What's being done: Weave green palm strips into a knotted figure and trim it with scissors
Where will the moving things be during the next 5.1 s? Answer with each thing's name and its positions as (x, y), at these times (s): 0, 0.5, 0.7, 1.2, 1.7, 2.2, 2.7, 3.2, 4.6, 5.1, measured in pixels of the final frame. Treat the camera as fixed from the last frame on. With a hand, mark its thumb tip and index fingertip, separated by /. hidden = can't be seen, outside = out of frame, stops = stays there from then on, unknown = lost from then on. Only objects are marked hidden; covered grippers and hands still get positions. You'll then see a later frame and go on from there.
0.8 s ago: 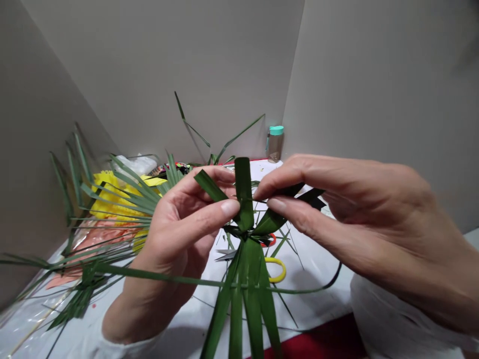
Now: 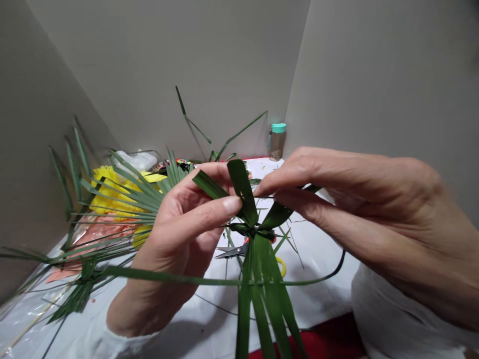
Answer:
woven green palm-leaf figure: (254, 232) (254, 231) (256, 232) (258, 231) (255, 234) (257, 233) (236, 221) (229, 224) (242, 231) (242, 231)
left hand: (247, 192)/(240, 172) (246, 195)/(241, 178) (248, 195)/(243, 180) (246, 195)/(246, 182) (254, 193)/(250, 178) (255, 192)/(250, 179) (237, 181)/(230, 165) (232, 177)/(228, 169) (236, 183)/(232, 179) (234, 189)/(232, 182)
right hand: (285, 195)/(259, 205) (290, 199)/(260, 210) (287, 197)/(256, 205) (288, 196)/(256, 202) (270, 194)/(257, 194) (267, 192)/(254, 152) (272, 198)/(262, 159) (281, 192)/(273, 139) (291, 191)/(265, 196) (295, 189)/(269, 201)

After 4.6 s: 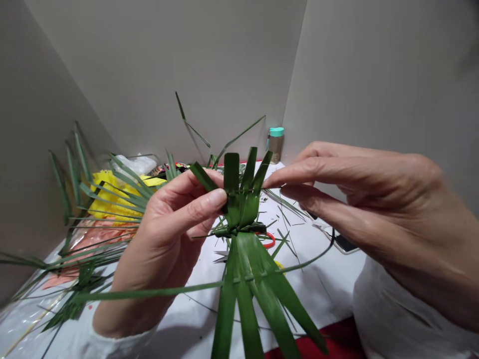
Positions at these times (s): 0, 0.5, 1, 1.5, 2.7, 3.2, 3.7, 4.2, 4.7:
woven green palm-leaf figure: (241, 229) (241, 230) (244, 233) (246, 232) (255, 229) (257, 229) (259, 224) (264, 220) (267, 219)
left hand: (234, 183)/(231, 179) (233, 188)/(230, 181) (235, 192)/(231, 181) (236, 193)/(238, 180) (251, 187)/(245, 172) (249, 189)/(244, 177) (250, 187)/(240, 176) (251, 193)/(244, 175) (257, 191)/(251, 173)
right hand: (289, 190)/(263, 194) (293, 188)/(267, 199) (290, 187)/(263, 193) (292, 184)/(267, 196) (263, 194)/(253, 182) (262, 198)/(250, 201) (270, 196)/(258, 204) (277, 195)/(263, 204) (279, 192)/(263, 205)

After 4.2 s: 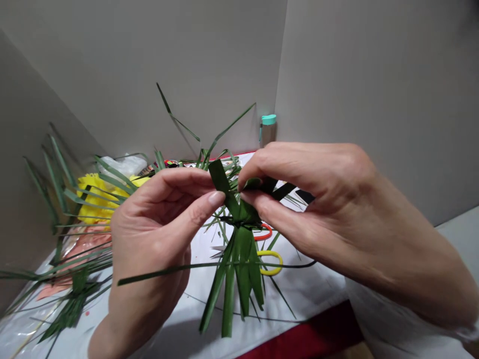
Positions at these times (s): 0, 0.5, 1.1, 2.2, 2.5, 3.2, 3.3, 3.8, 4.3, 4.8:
woven green palm-leaf figure: (242, 223) (245, 222) (244, 237) (240, 257) (233, 255) (205, 226) (204, 223) (215, 208) (182, 201) (193, 208)
left hand: (228, 194)/(216, 177) (234, 192)/(223, 174) (233, 191)/(228, 186) (232, 199)/(236, 188) (233, 195)/(229, 182) (197, 177)/(187, 165) (195, 174)/(188, 162) (181, 179)/(207, 160) (190, 172)/(180, 182) (202, 174)/(222, 184)
right hand: (257, 194)/(242, 206) (258, 191)/(243, 206) (246, 199)/(234, 199) (239, 215)/(231, 204) (226, 216)/(221, 175) (235, 192)/(231, 161) (234, 191)/(227, 159) (244, 168)/(239, 140) (230, 182)/(234, 178) (222, 175)/(216, 172)

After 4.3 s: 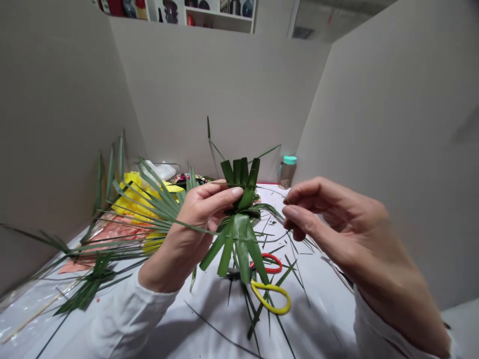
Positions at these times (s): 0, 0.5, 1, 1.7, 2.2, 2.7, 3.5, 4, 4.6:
woven green palm-leaf figure: (241, 212) (246, 219) (242, 218) (247, 229) (248, 232) (254, 240) (249, 234) (244, 232) (278, 181)
left hand: (253, 193)/(241, 198) (261, 196)/(271, 207) (262, 204)/(265, 202) (274, 225)/(275, 201) (276, 234)/(281, 193) (278, 247)/(284, 203) (265, 235)/(272, 204) (266, 238)/(265, 208) (233, 175)/(247, 180)
right hand: (281, 207)/(282, 205) (273, 201)/(269, 197) (268, 211)/(265, 193) (275, 208)/(268, 195) (271, 212)/(263, 202) (261, 221)/(259, 197) (268, 211)/(265, 212) (254, 221)/(254, 202) (289, 175)/(308, 164)

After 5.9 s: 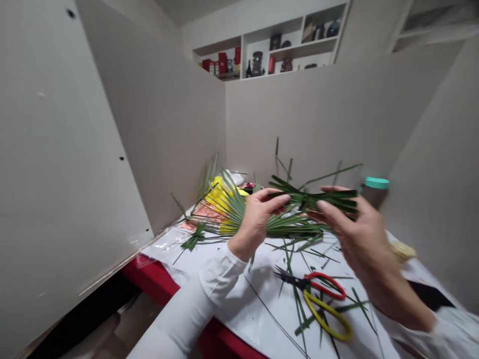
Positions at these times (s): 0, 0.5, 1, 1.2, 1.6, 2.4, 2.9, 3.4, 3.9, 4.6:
woven green palm-leaf figure: (306, 199) (270, 215) (278, 256) (284, 265) (286, 267) (289, 244) (288, 238) (263, 223) (234, 204) (264, 213)
left hand: (295, 195)/(288, 195) (263, 207)/(251, 200) (287, 241)/(279, 232) (295, 251)/(289, 239) (300, 251)/(293, 238) (291, 240)/(290, 243) (293, 232)/(290, 246) (261, 220)/(261, 226) (237, 207)/(237, 213) (267, 210)/(266, 214)
right hand: (320, 198)/(323, 190) (299, 246)/(298, 229) (294, 231)/(294, 219) (287, 237)/(287, 237) (297, 239)/(297, 241) (320, 243)/(322, 243) (314, 234)/(315, 237) (308, 331)/(306, 313) (289, 287)/(279, 289) (284, 214)/(281, 213)

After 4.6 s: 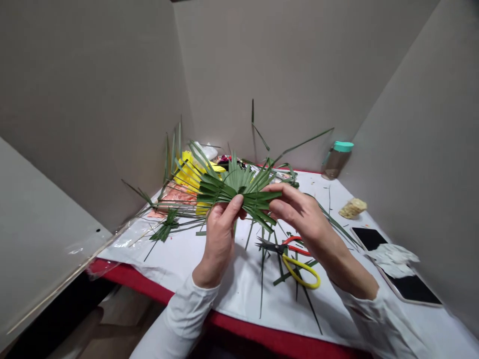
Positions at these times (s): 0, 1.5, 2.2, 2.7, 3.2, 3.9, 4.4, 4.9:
woven green palm-leaf figure: (241, 199) (273, 240) (263, 233) (257, 231) (257, 233) (258, 236) (275, 202) (285, 205)
left hand: (244, 195)/(243, 199) (278, 228)/(278, 234) (270, 218)/(262, 233) (265, 215)/(261, 225) (265, 216)/(260, 228) (267, 216)/(263, 227) (271, 217)/(264, 190) (294, 218)/(288, 208)
right hand: (265, 202)/(260, 197) (265, 215)/(262, 204) (265, 215)/(272, 220) (269, 216)/(276, 221) (264, 222)/(274, 226) (258, 221)/(268, 225) (285, 189)/(283, 197) (300, 194)/(294, 213)

